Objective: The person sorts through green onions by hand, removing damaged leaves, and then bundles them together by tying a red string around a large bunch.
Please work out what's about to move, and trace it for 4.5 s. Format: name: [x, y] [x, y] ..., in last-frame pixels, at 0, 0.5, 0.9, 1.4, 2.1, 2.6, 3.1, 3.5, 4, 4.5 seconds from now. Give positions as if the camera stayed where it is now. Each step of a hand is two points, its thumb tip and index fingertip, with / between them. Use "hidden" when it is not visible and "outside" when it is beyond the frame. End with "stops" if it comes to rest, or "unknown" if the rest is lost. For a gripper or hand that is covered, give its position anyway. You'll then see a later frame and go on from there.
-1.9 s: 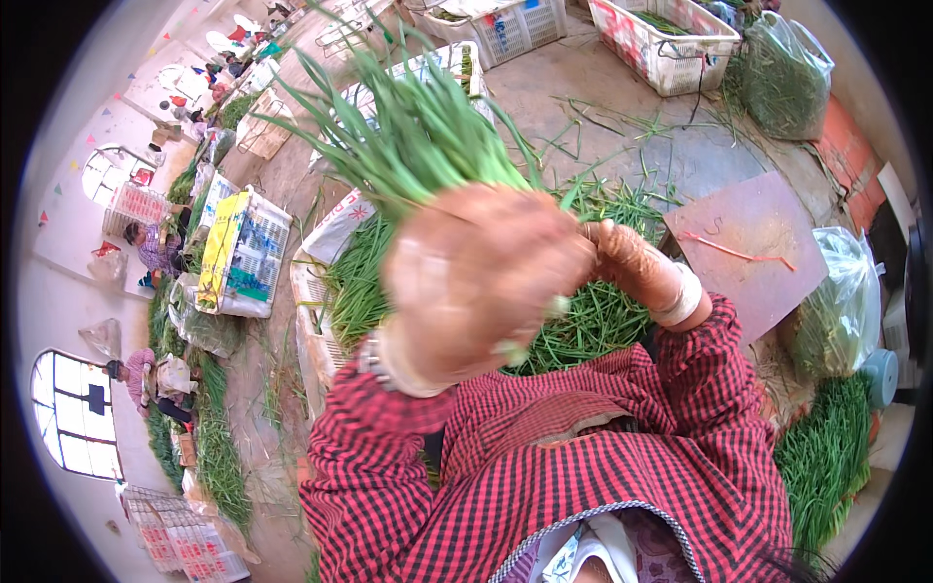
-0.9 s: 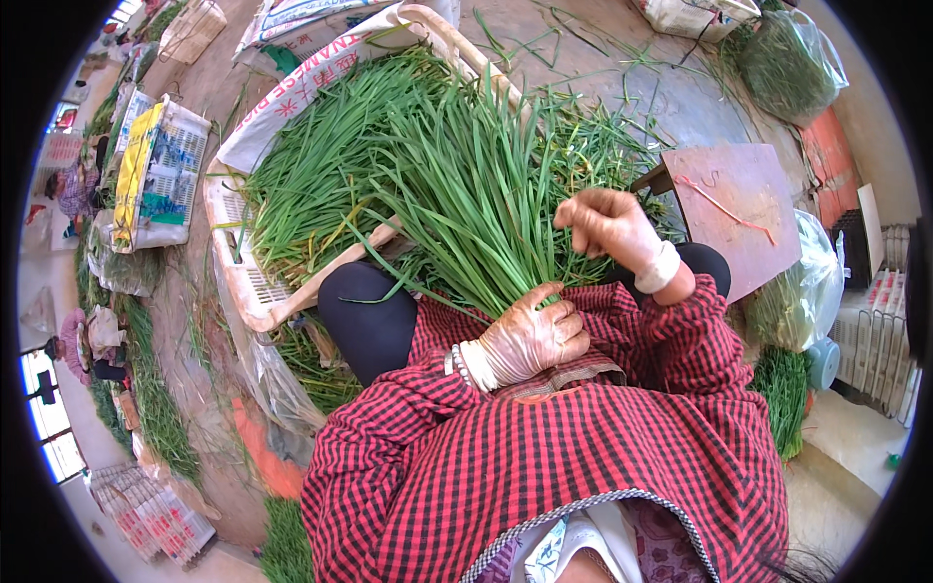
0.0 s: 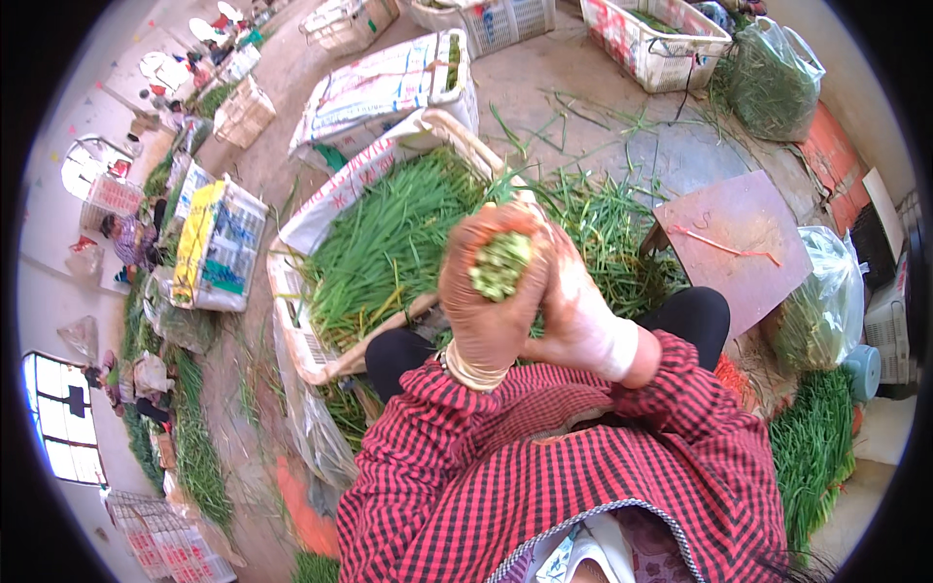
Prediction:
bunch of green onions: [500, 248] [550, 286] [516, 312] [441, 256] [503, 165] [745, 275] [699, 270] [694, 255] [740, 281] hidden
left hand: [543, 245]/[514, 216] [562, 241]/[519, 143] [520, 238]/[529, 183] [295, 136]/[309, 122] [484, 52]/[476, 38] [761, 201]/[758, 191] [683, 253]/[683, 244] [681, 272]/[680, 266] [511, 255]/[504, 239] [319, 357]/[312, 352]
right hand: [502, 332]/[527, 217] [554, 291]/[518, 210] [546, 255]/[513, 205] [549, 291]/[523, 249] [564, 243]/[603, 77] [757, 275]/[779, 218] [703, 241]/[725, 207] [695, 241]/[712, 202] [716, 234]/[732, 206] [379, 303]/[356, 261]

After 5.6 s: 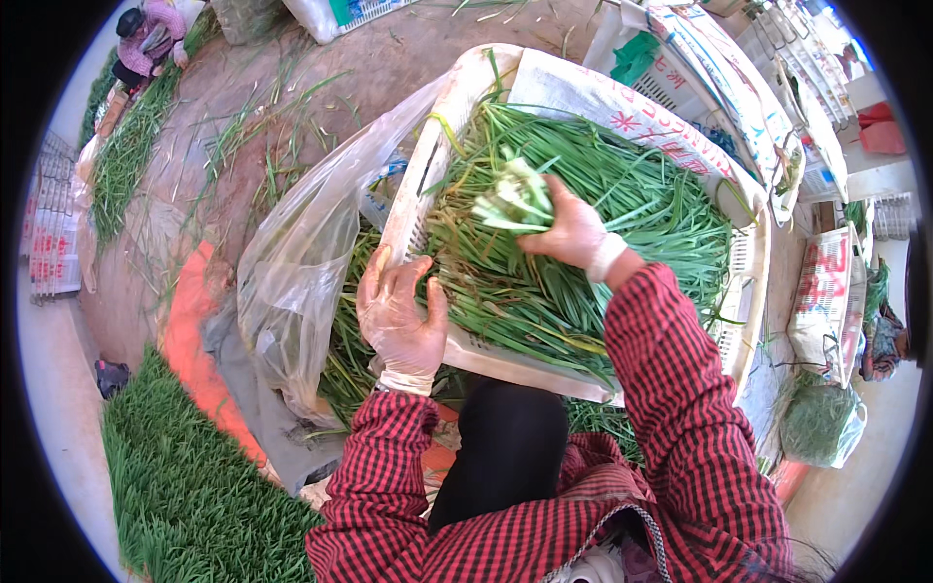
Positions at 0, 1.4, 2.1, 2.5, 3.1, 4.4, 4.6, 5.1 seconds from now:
bunch of green onions: [532, 211] [745, 514] [667, 530] [704, 505] [668, 538] [601, 491] [602, 493] [614, 508]
left hand: [433, 282]/[426, 260] [767, 498]/[772, 499] [682, 465]/[677, 496] [686, 536]/[686, 534] outside/[607, 559] [523, 549]/[550, 497] [527, 542]/[561, 495] [546, 553]/[582, 502]
right hand: [523, 240]/[536, 182] [713, 558]/[765, 507] [665, 496]/[669, 502] [687, 540]/[679, 529] [777, 494]/[770, 476] [718, 476]/[730, 460] [691, 530]/[727, 496] [708, 546]/[730, 538]

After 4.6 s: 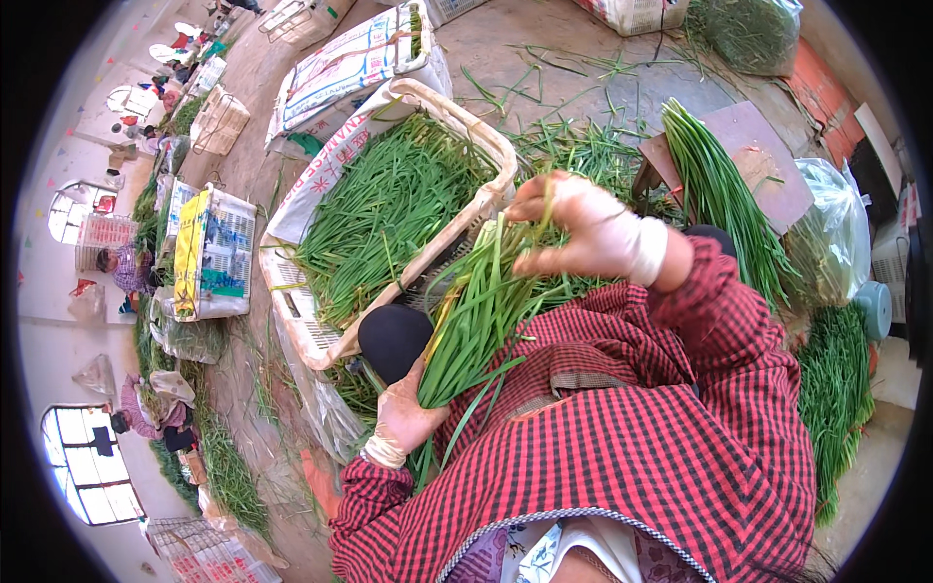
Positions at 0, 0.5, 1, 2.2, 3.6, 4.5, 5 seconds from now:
bunch of green onions: [469, 324] [480, 322] [460, 318] [430, 350] [430, 362] [430, 354] [428, 362]
left hand: [447, 402]/[427, 352] [451, 397]/[434, 343] [428, 381]/[421, 317] [376, 381]/[379, 335] [377, 380]/[380, 346] [377, 378]/[368, 347] [367, 384]/[361, 358]
right hand: [529, 260]/[520, 203] [533, 250]/[546, 214] [539, 263]/[532, 246] [592, 351]/[587, 347] [478, 308]/[464, 267] [536, 282]/[533, 271] [543, 302]/[544, 294]

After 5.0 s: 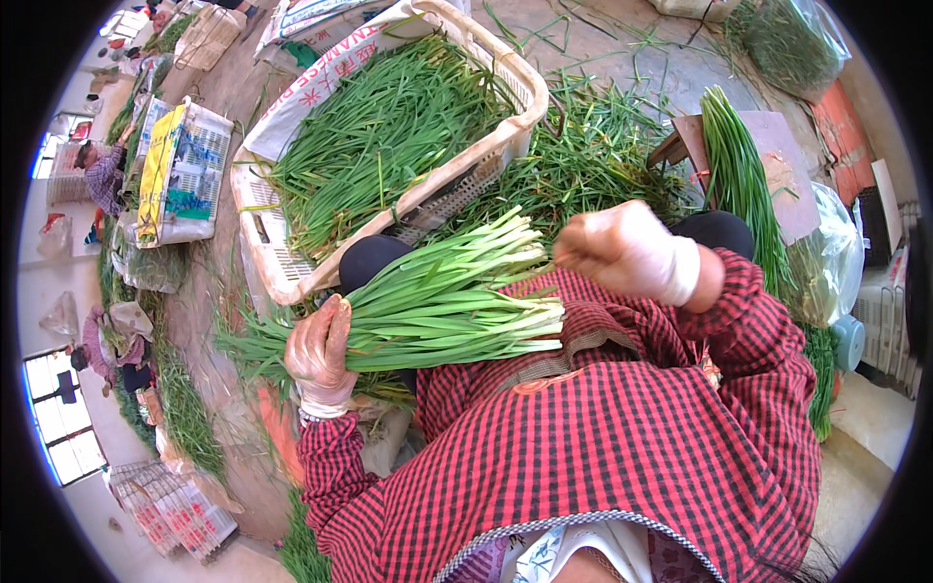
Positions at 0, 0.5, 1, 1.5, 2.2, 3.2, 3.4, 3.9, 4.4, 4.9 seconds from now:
bunch of green onions: [423, 309] [430, 312] [428, 308] [428, 309] [423, 302] [415, 257] [439, 260] [458, 258] [434, 241] [431, 258]
left hand: [347, 330]/[346, 299] [351, 327]/[354, 293] [354, 332]/[356, 298] [349, 330]/[355, 297] [356, 327]/[340, 295] [403, 349]/[394, 304] [418, 364]/[412, 316] [429, 359]/[423, 314] [420, 355]/[428, 317] [423, 363]/[447, 345]
right hand: [572, 259]/[574, 250] [529, 294]/[486, 279] [609, 237]/[603, 225] [491, 284]/[505, 287] [669, 232]/[675, 229] [562, 191]/[567, 119] [512, 171]/[510, 148] [576, 207]/[568, 172] [636, 170]/[637, 147] [571, 182]/[573, 147]

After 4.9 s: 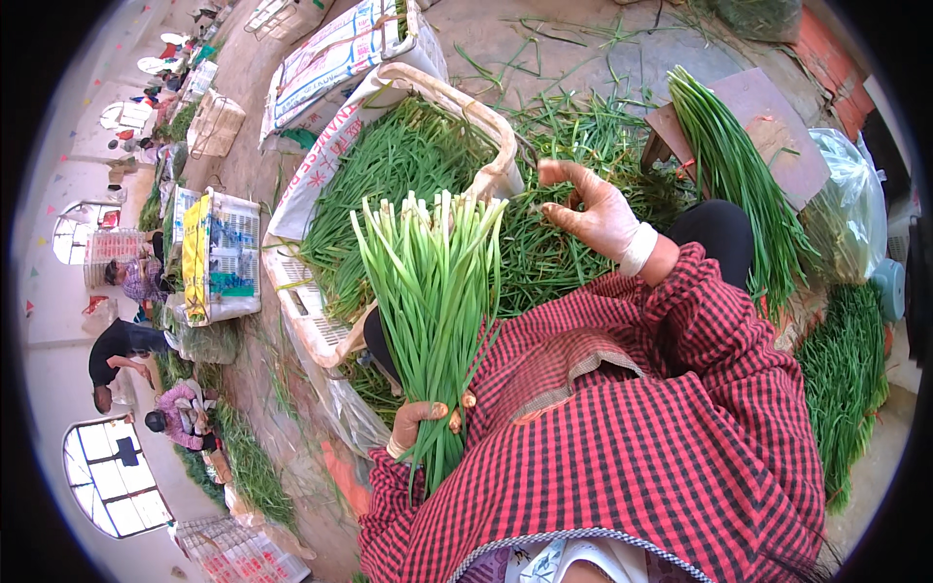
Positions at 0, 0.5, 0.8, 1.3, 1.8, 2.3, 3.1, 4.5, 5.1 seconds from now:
bunch of green onions: [434, 313] [477, 323] [496, 333] [499, 329] [495, 330] [481, 332] [483, 157] [548, 223] [590, 218]
left hand: [440, 405]/[463, 387] [467, 427]/[486, 385] [484, 428]/[489, 380] [476, 423]/[487, 392] [472, 437]/[476, 383] [460, 438]/[465, 386] [533, 261]/[448, 196] [439, 205]/[427, 191] [256, 245]/[249, 241]
right hand: [540, 219]/[537, 184] [576, 168]/[569, 152] [516, 267]/[511, 250] [651, 158]/[654, 155] [540, 258]/[533, 253] [600, 238]/[572, 211] [468, 205]/[458, 168] [587, 300]/[555, 258] [636, 285]/[602, 243]

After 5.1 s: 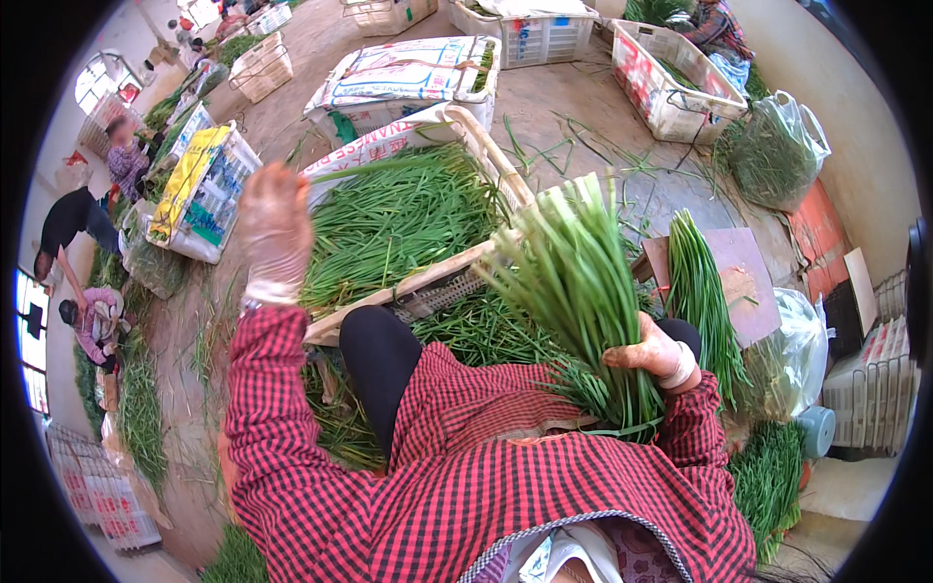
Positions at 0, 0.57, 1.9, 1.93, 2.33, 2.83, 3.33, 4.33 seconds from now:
bunch of green onions: [590, 299] [532, 319] [473, 284] [465, 284] [451, 274] [431, 283] [414, 281] [406, 283]
left hand: [307, 192]/[305, 184] [472, 267]/[499, 217] [347, 203]/[353, 185] [332, 206]/[337, 189] [290, 233]/[306, 223] [309, 238]/[305, 222] [278, 245]/[269, 224] [229, 286]/[215, 268]
right hand: [610, 359]/[590, 322] [552, 394]/[526, 355] [557, 308]/[541, 289] [563, 306]/[550, 289] [623, 236]/[611, 233] [531, 296]/[514, 287] [490, 381]/[477, 357] [538, 296]/[523, 289]

